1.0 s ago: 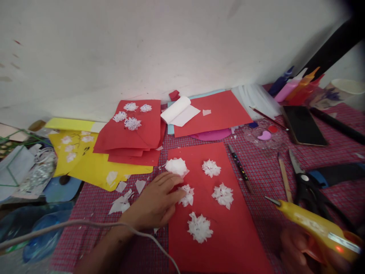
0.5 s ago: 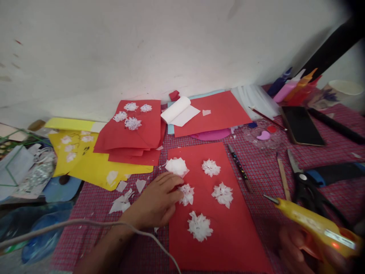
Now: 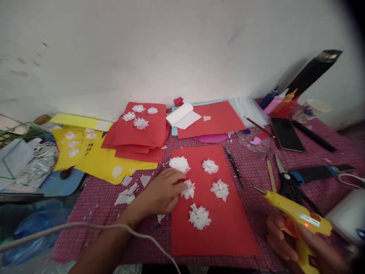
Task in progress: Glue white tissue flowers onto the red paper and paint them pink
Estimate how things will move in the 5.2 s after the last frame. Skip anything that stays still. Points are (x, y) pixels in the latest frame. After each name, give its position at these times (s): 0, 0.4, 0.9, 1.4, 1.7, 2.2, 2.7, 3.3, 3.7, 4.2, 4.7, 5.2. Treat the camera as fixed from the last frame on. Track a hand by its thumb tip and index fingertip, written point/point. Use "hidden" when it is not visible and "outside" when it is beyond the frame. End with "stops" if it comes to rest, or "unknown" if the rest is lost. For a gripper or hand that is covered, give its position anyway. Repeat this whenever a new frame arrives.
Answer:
yellow hot glue gun: (301, 218) (301, 219) (301, 220) (297, 231) (296, 230) (305, 228) (308, 197) (251, 159) (251, 158) (251, 161) stops
left hand: (176, 194)/(188, 190) (175, 194)/(184, 194) (168, 184)/(175, 184) (171, 178)/(171, 179) (167, 176)/(172, 175) (162, 169)/(168, 167) (165, 170)/(170, 169) (165, 170)/(170, 170) (165, 171)/(169, 170) (161, 172)/(170, 170) (151, 166)/(160, 162) (175, 252)/(187, 237)
right hand: (292, 221)/(280, 226) (292, 222)/(280, 225) (293, 224)/(280, 225) (276, 239)/(266, 232) (273, 236)/(264, 226) (283, 235)/(281, 232) (295, 212)/(295, 207) (245, 167)/(249, 167) (248, 165)/(254, 165) (259, 199)/(254, 206) (252, 208)/(248, 215) (251, 211)/(245, 215)

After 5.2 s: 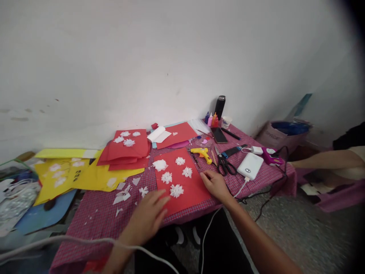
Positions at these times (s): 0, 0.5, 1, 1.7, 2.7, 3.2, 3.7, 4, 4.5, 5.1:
left hand: (163, 207)/(169, 197) (169, 225)/(175, 212) (170, 223)/(175, 213) (170, 222)/(175, 213) (174, 179)/(173, 176) (176, 172)/(176, 173) (184, 177)/(181, 180) (185, 178)/(183, 179) (180, 174)/(181, 179) (177, 175)/(180, 176)

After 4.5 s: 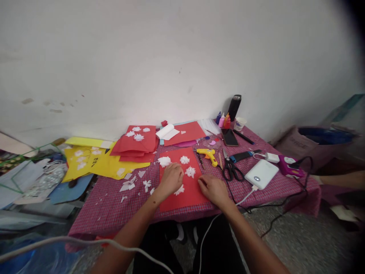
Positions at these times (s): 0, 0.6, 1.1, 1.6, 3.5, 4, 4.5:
left hand: (181, 172)/(183, 177) (176, 173)/(180, 174) (184, 232)/(182, 247) (193, 256)/(192, 261) (174, 205)/(175, 208) stops
right hand: (200, 181)/(199, 182) (201, 179)/(200, 181) (196, 183)/(194, 181) (199, 184)/(199, 188) (201, 160)/(202, 161) unknown

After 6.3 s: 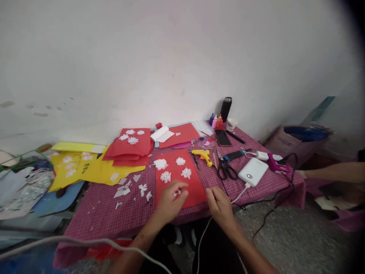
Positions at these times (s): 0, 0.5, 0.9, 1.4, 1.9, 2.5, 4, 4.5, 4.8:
left hand: (187, 191)/(189, 188) (193, 170)/(192, 170) (192, 161)/(192, 165) (178, 158)/(176, 163) (182, 167)/(180, 170) (173, 166)/(173, 170) (188, 227)/(195, 237) (187, 231)/(187, 245) (177, 224)/(182, 246)
right hand: (208, 191)/(208, 201) (203, 188)/(203, 192) (200, 192)/(198, 195) (199, 192)/(199, 195) (199, 192)/(199, 195) (199, 191)/(199, 195) (195, 234)/(185, 221) (193, 243)/(183, 231) (192, 242)/(185, 240)

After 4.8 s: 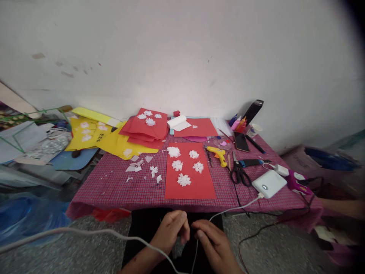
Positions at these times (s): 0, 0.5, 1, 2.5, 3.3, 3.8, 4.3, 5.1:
yellow hot glue gun: (220, 154) (220, 154) (220, 154) (220, 154) (219, 152) (226, 150) (248, 169) (232, 177)
left hand: (186, 212)/(187, 232) (174, 201)/(173, 218) (131, 175)/(132, 176) (168, 192)/(175, 186) (169, 190)/(176, 190) (169, 192)/(176, 191) (173, 191)/(175, 193) (187, 186)/(192, 178)
right hand: (199, 232)/(192, 227) (211, 214)/(206, 213) (220, 178)/(219, 188) (210, 184)/(207, 186) (222, 158)/(224, 156) (225, 157)/(229, 159) (244, 174)/(243, 180) (228, 179)/(223, 181)

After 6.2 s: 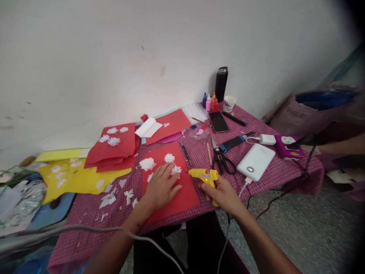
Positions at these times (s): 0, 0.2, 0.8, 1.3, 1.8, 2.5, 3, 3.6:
yellow hot glue gun: (207, 177) (206, 177) (199, 178) (201, 178) (202, 179) (197, 176) (194, 175) (194, 175)
left hand: (179, 186)/(179, 175) (177, 193)/(179, 181) (117, 215)/(120, 210) (123, 200)/(130, 196) (131, 192)/(129, 195) (141, 194)/(142, 197) (148, 199)/(149, 201) (148, 199)/(149, 201)
right hand: (201, 184)/(199, 179) (201, 185)/(200, 180) (195, 186)/(199, 187) (196, 185)/(203, 192) (197, 187)/(202, 189) (195, 185)/(192, 179) (194, 184)/(185, 174) (193, 184)/(186, 175)

